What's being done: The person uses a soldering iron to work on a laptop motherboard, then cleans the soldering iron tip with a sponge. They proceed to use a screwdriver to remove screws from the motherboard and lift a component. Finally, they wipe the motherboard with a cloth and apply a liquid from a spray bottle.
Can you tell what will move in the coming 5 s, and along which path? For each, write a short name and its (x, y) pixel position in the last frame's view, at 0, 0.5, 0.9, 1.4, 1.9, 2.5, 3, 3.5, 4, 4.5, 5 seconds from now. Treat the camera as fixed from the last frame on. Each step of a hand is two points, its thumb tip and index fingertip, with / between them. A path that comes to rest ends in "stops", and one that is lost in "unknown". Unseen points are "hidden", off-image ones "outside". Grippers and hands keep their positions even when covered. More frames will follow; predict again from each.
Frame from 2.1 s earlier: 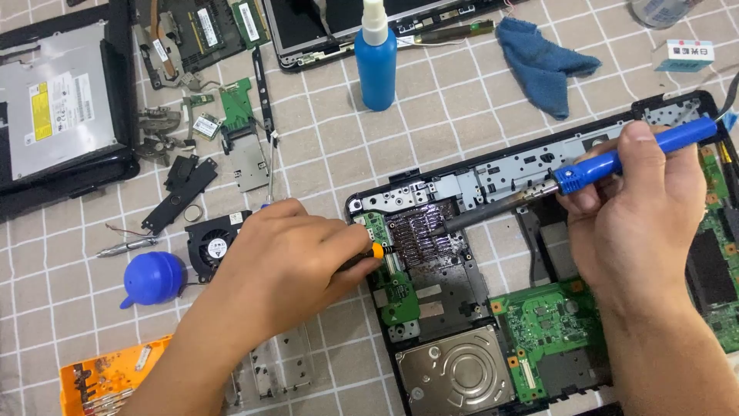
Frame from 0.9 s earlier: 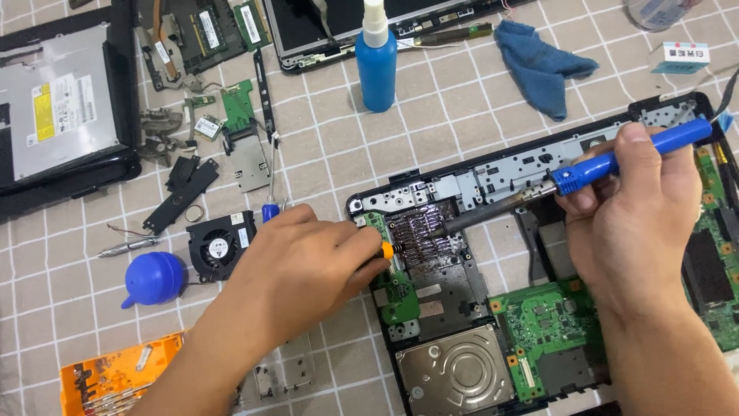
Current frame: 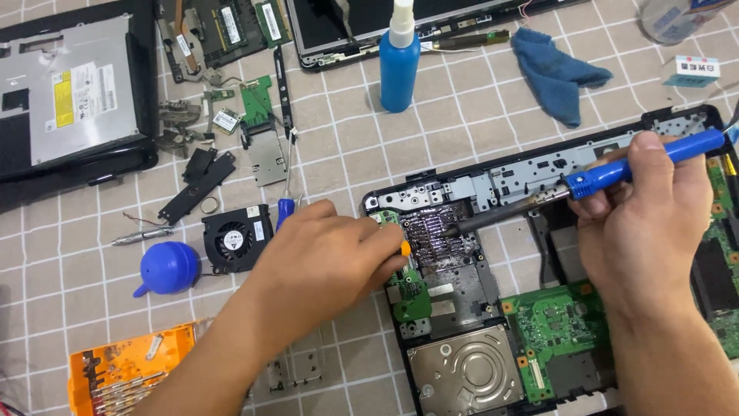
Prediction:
blue-handled soldering iron: (588, 183) (571, 184) (560, 185) (560, 184) (558, 186) (557, 186) (557, 186) (559, 184) (558, 184) (586, 176) (587, 176)
right hand: (642, 139)/(638, 160) (623, 138)/(618, 162) (608, 141)/(601, 156) (610, 139)/(601, 161) (607, 139)/(596, 159) (603, 138)/(592, 162) (604, 139)/(593, 159) (607, 139)/(596, 159) (605, 137)/(595, 157) (642, 132)/(636, 168) (639, 133)/(631, 166)

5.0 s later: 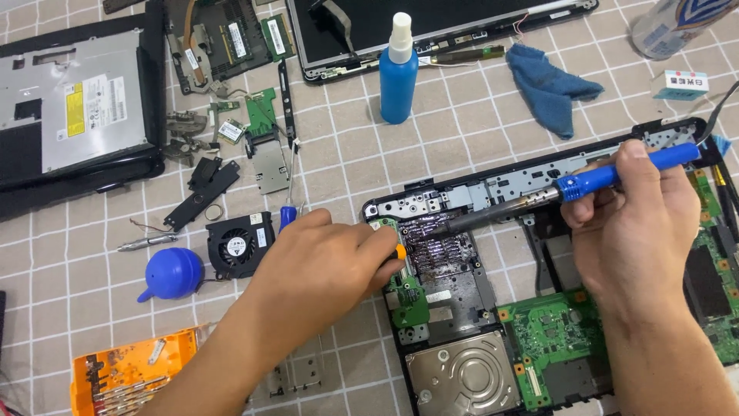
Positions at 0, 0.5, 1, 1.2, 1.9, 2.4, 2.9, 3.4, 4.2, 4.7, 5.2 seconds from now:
blue-handled soldering iron: (578, 186) (584, 183) (570, 189) (559, 191) (554, 193) (555, 192) (552, 194) (549, 193) (552, 192) (583, 185) (581, 185)
right hand: (627, 145)/(620, 177) (635, 147)/(630, 170) (618, 146)/(614, 174) (608, 149)/(603, 167) (599, 150)/(593, 167) (598, 149)/(590, 169) (595, 151)/(589, 166) (593, 151)/(581, 169) (595, 150)/(585, 168) (635, 145)/(635, 170) (634, 144)/(629, 169)

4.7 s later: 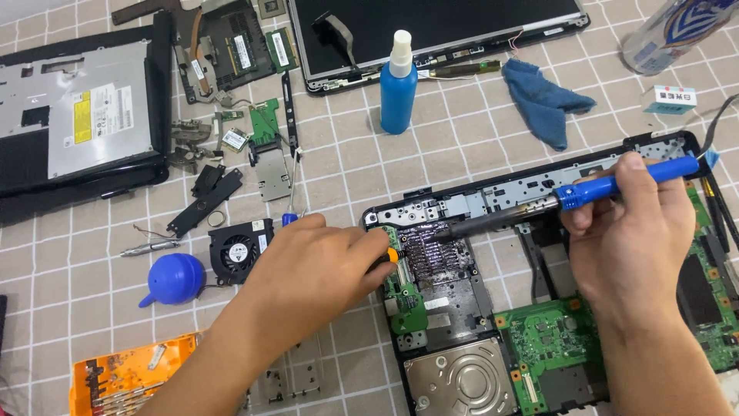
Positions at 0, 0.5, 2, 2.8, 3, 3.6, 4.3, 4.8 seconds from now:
blue-handled soldering iron: (576, 195) (574, 195) (564, 198) (543, 202) stops
right hand: (625, 157)/(625, 181) (624, 156)/(620, 180) (611, 161)/(606, 174) (587, 162)/(577, 179) (590, 163)/(584, 177) (586, 163)/(576, 179) (582, 162)/(572, 179) (590, 161)/(577, 181)

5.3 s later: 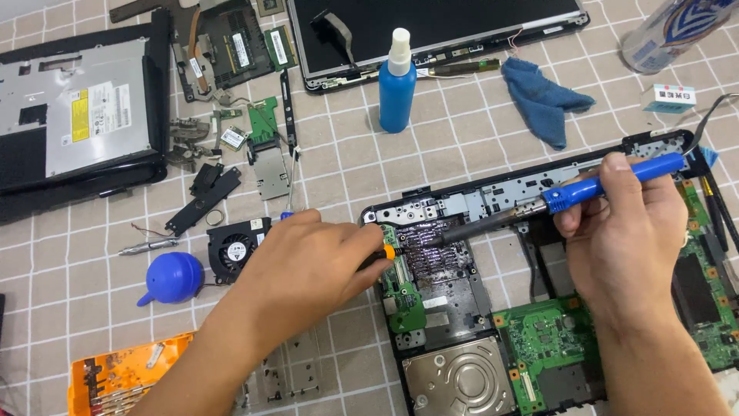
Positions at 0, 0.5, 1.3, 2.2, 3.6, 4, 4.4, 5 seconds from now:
right hand: (609, 158)/(601, 186) (609, 158)/(605, 181) (608, 158)/(603, 181) (595, 159)/(586, 177) (602, 158)/(599, 175) stops

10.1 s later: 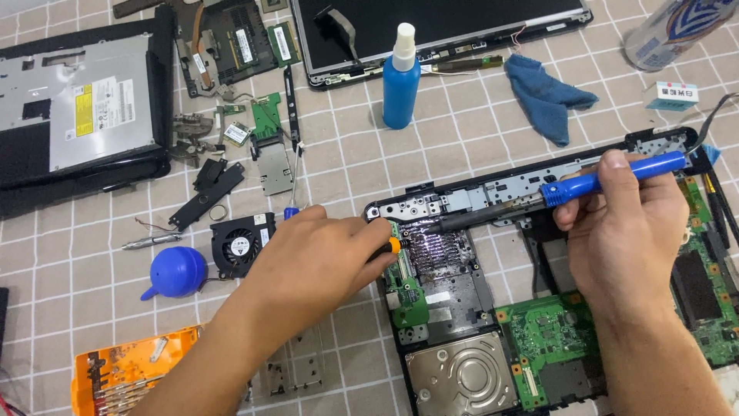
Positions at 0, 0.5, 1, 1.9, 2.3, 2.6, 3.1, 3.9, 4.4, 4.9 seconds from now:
orange and black screwdriver: (387, 247) (391, 248) (390, 248) (390, 252) (392, 252) (393, 251) (394, 253) (396, 254) (402, 257) (394, 257)

